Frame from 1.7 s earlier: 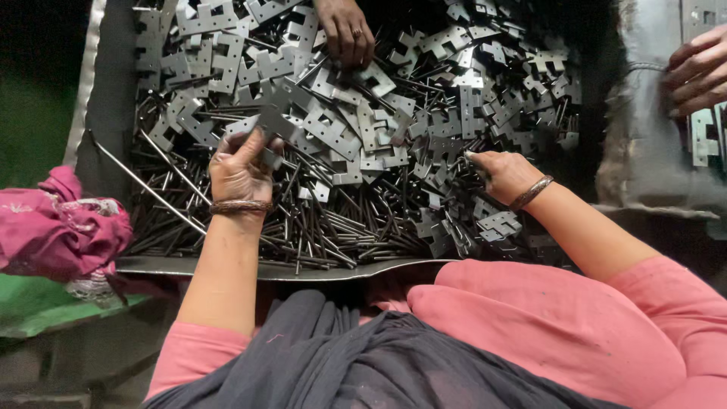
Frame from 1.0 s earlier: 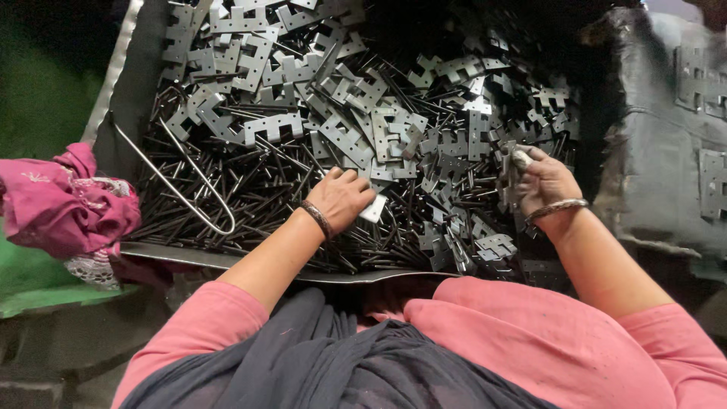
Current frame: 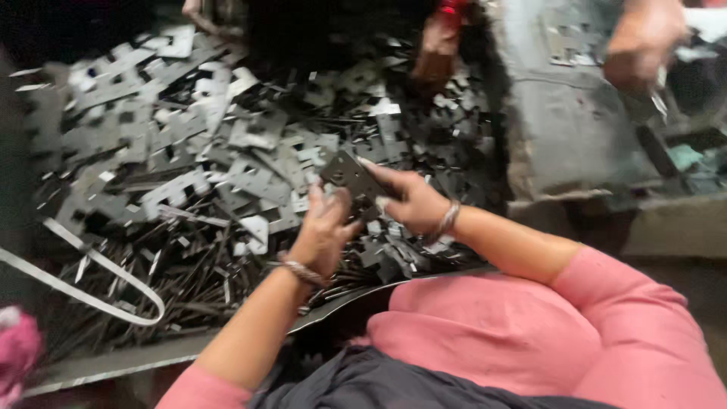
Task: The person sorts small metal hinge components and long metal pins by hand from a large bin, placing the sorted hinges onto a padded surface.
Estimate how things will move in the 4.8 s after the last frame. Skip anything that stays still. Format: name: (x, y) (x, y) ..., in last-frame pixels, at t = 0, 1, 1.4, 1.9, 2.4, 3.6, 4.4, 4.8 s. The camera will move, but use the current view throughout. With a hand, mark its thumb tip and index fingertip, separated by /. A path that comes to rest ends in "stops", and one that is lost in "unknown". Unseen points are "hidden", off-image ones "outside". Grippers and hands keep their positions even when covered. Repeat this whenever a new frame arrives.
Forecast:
notched steel hinge leaf: hidden (298, 189) (239, 195) (352, 248) (320, 205) hidden hidden hidden
notched steel hinge leaf: hidden hidden (394, 162) (394, 184) (339, 216) hidden hidden hidden
notched steel hinge leaf: hidden hidden hidden (282, 210) (282, 210) (304, 227) (308, 240) (237, 218)
notched steel hinge leaf: hidden hidden hidden hidden hidden hidden (411, 178) (386, 165)
long metal pin: hidden hidden hidden hidden hidden hidden (286, 226) (271, 230)
left hand: (337, 195)/(339, 178) (293, 197)/(293, 178) (240, 210)/(240, 173) (340, 263)/(341, 248) (302, 190)/(337, 185) (291, 233)/(271, 200) (296, 244)/(297, 241) (239, 193)/(257, 189)
right hand: (381, 202)/(363, 159) (380, 189)/(362, 174) (406, 169)/(405, 158) (403, 180)/(398, 170) (359, 238)/(336, 204) (383, 164)/(384, 125) (425, 177)/(408, 162) (403, 170)/(388, 151)

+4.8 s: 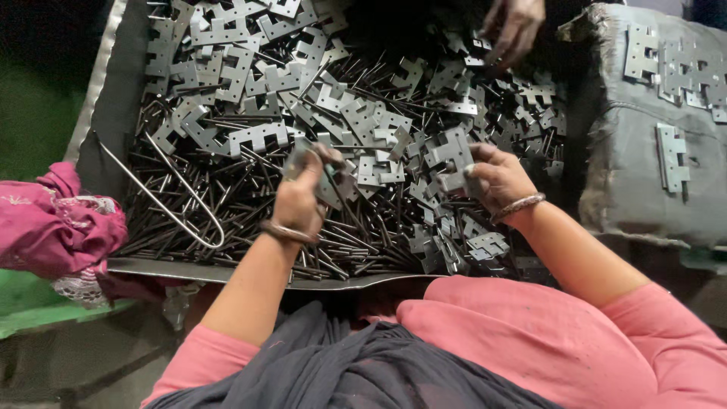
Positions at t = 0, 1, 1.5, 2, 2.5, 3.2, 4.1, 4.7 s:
notched steel hinge leaf: (316, 173) outside hidden hidden hidden hidden hidden hidden
notched steel hinge leaf: (454, 161) outside hidden hidden hidden hidden hidden hidden
notched steel hinge leaf: hidden (349, 155) (353, 169) (340, 137) (357, 136) (452, 159) (689, 173) (689, 173)
notched steel hinge leaf: hidden hidden hidden hidden (510, 170) (465, 158) (696, 171) (696, 171)
notched steel hinge leaf: hidden hidden hidden hidden hidden hidden (357, 148) (389, 213)
left hand: (320, 152)/(335, 153) (328, 177)/(331, 142) (311, 190)/(327, 158) (349, 145)/(353, 131) (354, 170)/(359, 142) (402, 202)/(387, 161) (360, 197)/(347, 129) (377, 213)/(381, 197)
right hand: (470, 169)/(459, 148) outside (472, 163)/(442, 130) (468, 174)/(448, 159) (512, 168)/(519, 137) (472, 178)/(463, 149) (437, 186)/(425, 147) (479, 133)/(472, 123)

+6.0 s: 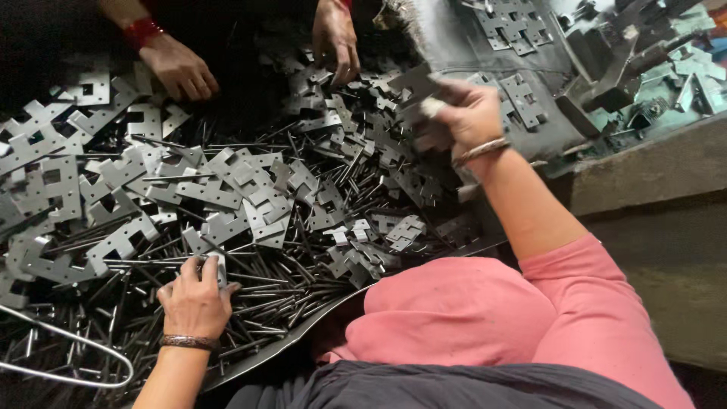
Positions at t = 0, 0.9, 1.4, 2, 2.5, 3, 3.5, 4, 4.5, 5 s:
notched steel hinge leaf: (214, 269) (108, 276) (204, 262) (248, 253) (352, 147) (488, 96) hidden hidden hidden hidden
notched steel hinge leaf: hidden hidden (314, 187) (262, 253) (364, 139) (495, 89) hidden hidden hidden hidden
notched steel hinge leaf: hidden hidden hidden hidden hidden (228, 271) (139, 252) (224, 260) (268, 258) (356, 161)
notched steel hinge leaf: hidden hidden hidden hidden hidden hidden hidden (286, 194) (265, 268) (373, 153)
left hand: (234, 286)/(214, 254) (126, 283)/(97, 272) (203, 277)/(191, 265) (216, 231)/(254, 221) (211, 247)/(215, 212) (217, 280)/(223, 267) (153, 252)/(157, 236) (220, 268)/(227, 254) (226, 225)/(267, 212) (299, 241)/(282, 214)
right hand: (434, 113)/(432, 92) (300, 194)/(255, 162) (318, 206)/(309, 202) (277, 257)/(233, 213) (378, 159)/(367, 124) (501, 86)/(497, 59) (291, 196)/(270, 159) (303, 180)/(297, 176) (294, 260)/(253, 241) (378, 168)/(370, 139)

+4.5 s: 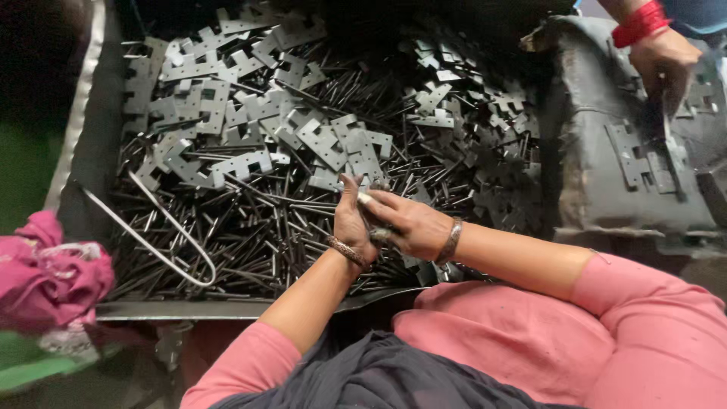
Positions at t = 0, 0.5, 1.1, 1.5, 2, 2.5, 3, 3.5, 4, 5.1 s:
notched steel hinge leaf: (366, 216) (471, 157) (618, 130) hidden hidden hidden hidden hidden hidden hidden
notched steel hinge leaf: (377, 218) (502, 151) (635, 124) (626, 114) (626, 114) hidden hidden hidden hidden hidden
notched steel hinge leaf: hidden (364, 188) (357, 222) (273, 205) (349, 252) (288, 225) (352, 220) (490, 139) hidden hidden
notched steel hinge leaf: hidden hidden hidden hidden hidden (454, 181) (365, 212) (502, 135) hidden hidden
notched steel hinge leaf: hidden hidden hidden (346, 195) (346, 195) (346, 195) (346, 195) (365, 190) (357, 211) (342, 257)
left hand: (342, 175)/(376, 177) (385, 215)/(379, 185) (358, 225)/(363, 211) (205, 179)/(252, 161) (342, 248)/(342, 247) (311, 212)/(316, 208) (323, 190)/(362, 181) (349, 231)/(358, 210) (367, 223)/(365, 217) (325, 277)/(332, 263)
right hand: (387, 226)/(363, 196) (491, 170)/(491, 141) (623, 136)/(636, 96) (448, 197)/(435, 167) (432, 214)/(417, 176) (445, 203)/(452, 188) (383, 229)/(366, 200) (510, 166)/(511, 130) (625, 127)/(633, 82) (458, 244)/(442, 230)

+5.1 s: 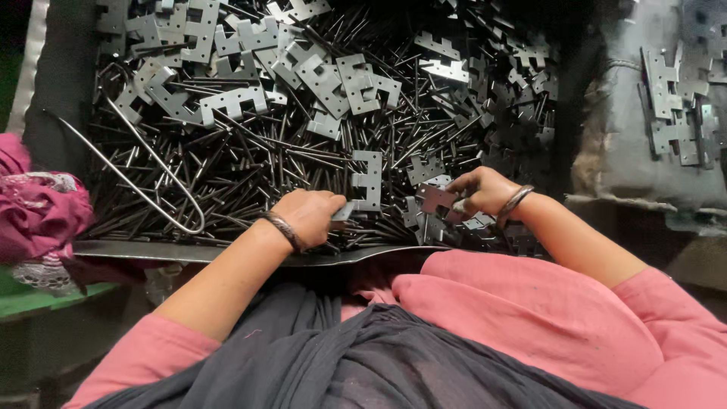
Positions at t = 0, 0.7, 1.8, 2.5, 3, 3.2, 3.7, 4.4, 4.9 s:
notched steel hinge leaf: (343, 211) (373, 182) hidden hidden hidden hidden hidden hidden hidden
notched steel hinge leaf: (443, 203) (383, 183) hidden hidden hidden hidden hidden hidden hidden
notched steel hinge leaf: (367, 181) hidden (378, 167) (349, 186) (320, 159) (375, 168) (465, 144) hidden hidden
notched steel hinge leaf: hidden hidden hidden (450, 166) (431, 138) (385, 170) (473, 143) hidden hidden
notched steel hinge leaf: hidden hidden hidden hidden hidden hidden hidden (345, 142) (379, 218)
left hand: (323, 230)/(331, 218) (344, 156)/(396, 157) (373, 163)/(374, 151) (342, 184)/(343, 178) (324, 137)/(338, 131) (350, 137)/(385, 139) (355, 132)/(342, 107) (381, 157)/(384, 147) (371, 216)/(368, 213)
right hand: (461, 210)/(446, 195) (393, 211)/(370, 169) (515, 134)/(516, 103) (482, 160)/(482, 146) (441, 162)/(440, 135) (395, 191)/(389, 142) (482, 146)/(473, 128) (646, 96)/(649, 59) (424, 202)/(412, 156)

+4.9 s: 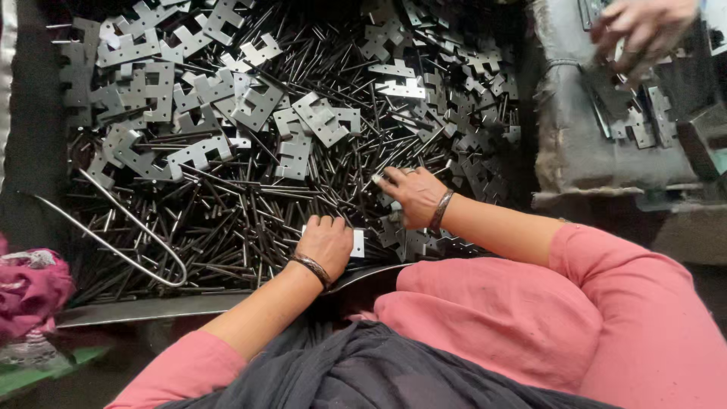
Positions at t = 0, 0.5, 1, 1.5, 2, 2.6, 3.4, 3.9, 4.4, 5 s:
notched steel hinge leaf: (352, 242) (253, 212) (320, 204) (415, 145) hidden hidden hidden hidden hidden hidden
notched steel hinge leaf: hidden (422, 185) (358, 171) (426, 141) hidden hidden hidden hidden hidden hidden
notched steel hinge leaf: hidden hidden hidden (304, 152) (299, 182) (311, 175) (324, 202) (412, 170) (617, 59) hidden
notched steel hinge leaf: hidden hidden hidden hidden hidden (396, 193) (369, 167) (423, 175) (626, 54) hidden
notched steel hinge leaf: hidden hidden hidden hidden (294, 148) (294, 148) (294, 148) (296, 151) (319, 227) (199, 186)
left hand: (343, 242)/(341, 239) (281, 213)/(285, 206) (302, 185)/(326, 173) (309, 193)/(315, 158) (295, 196)/(308, 182) (302, 186)/(305, 175) (318, 182)/(330, 165) (297, 195)/(307, 170) (312, 228)/(311, 214) (218, 194)/(205, 141)
right hand: (394, 219)/(374, 176) (414, 189)/(417, 173) (378, 181)/(371, 158) (442, 160)/(433, 132) (612, 79)/(629, 31) (391, 206)/(389, 175) (390, 186)/(396, 166) (434, 171)/(417, 152) (616, 72)/(621, 39) (424, 167)/(415, 152)

